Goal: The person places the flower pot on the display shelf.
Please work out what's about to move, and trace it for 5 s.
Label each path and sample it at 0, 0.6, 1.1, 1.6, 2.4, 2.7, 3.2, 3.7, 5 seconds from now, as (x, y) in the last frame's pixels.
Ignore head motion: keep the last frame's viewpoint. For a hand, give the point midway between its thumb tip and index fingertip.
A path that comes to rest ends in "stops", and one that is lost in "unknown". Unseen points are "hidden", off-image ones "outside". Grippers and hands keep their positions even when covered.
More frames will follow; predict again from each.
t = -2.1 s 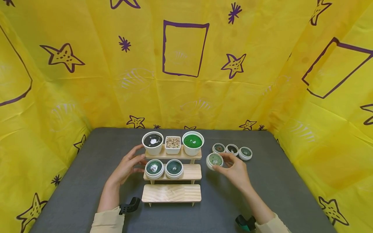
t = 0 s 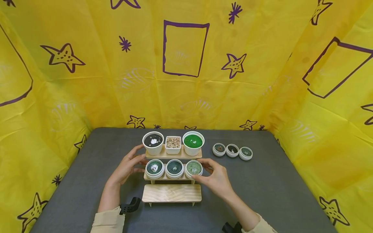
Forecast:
right hand: (192, 170) (192, 169) (193, 169) (202, 166) (230, 153) (241, 149) (249, 149) (249, 151) (246, 154)

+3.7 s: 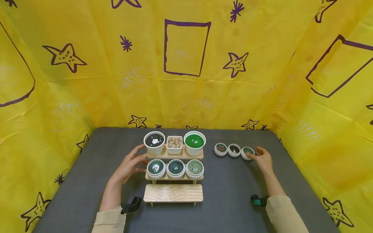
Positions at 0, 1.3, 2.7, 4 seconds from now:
small white pot with teal filling: (248, 153) (248, 153) (249, 153) (227, 157)
right hand: (252, 151) (248, 154) (250, 153) (227, 157)

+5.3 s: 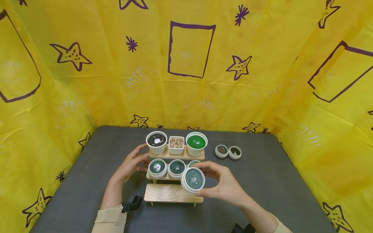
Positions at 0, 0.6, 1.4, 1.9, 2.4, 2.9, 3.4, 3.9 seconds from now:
small white pot with teal filling: (194, 180) (166, 196) (160, 198) (159, 194) stops
right hand: (192, 182) (163, 200) (156, 201) (156, 196) (155, 194) (156, 194) (162, 195) (175, 197)

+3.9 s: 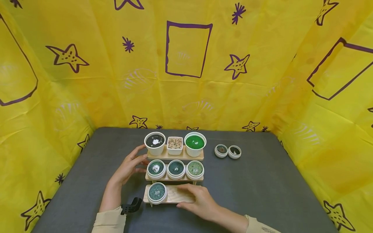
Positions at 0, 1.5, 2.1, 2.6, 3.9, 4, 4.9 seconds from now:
right hand: (174, 198) (208, 183) (224, 167) (239, 156) (236, 150) stops

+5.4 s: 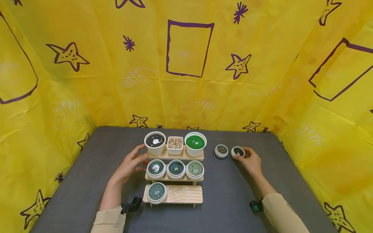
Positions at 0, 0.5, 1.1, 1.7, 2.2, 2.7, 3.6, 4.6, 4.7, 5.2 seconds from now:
small white pot with charcoal filling: (238, 153) (239, 153) (235, 157) (225, 162) (218, 170) (213, 181) (203, 194) (183, 195) (182, 194) (180, 193)
right hand: (238, 153) (239, 153) (234, 158) (224, 163) (217, 172) (213, 183) (201, 196) (181, 197) stops

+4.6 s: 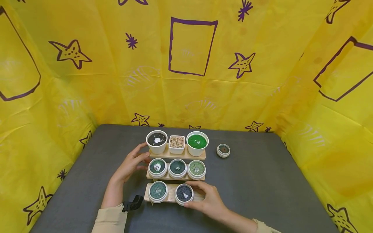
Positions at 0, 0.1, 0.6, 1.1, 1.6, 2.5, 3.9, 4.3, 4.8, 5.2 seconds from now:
right hand: (182, 196) (181, 195) (179, 196) (177, 195) (177, 194) (188, 195) (212, 169) (217, 158) (223, 149) (225, 148)

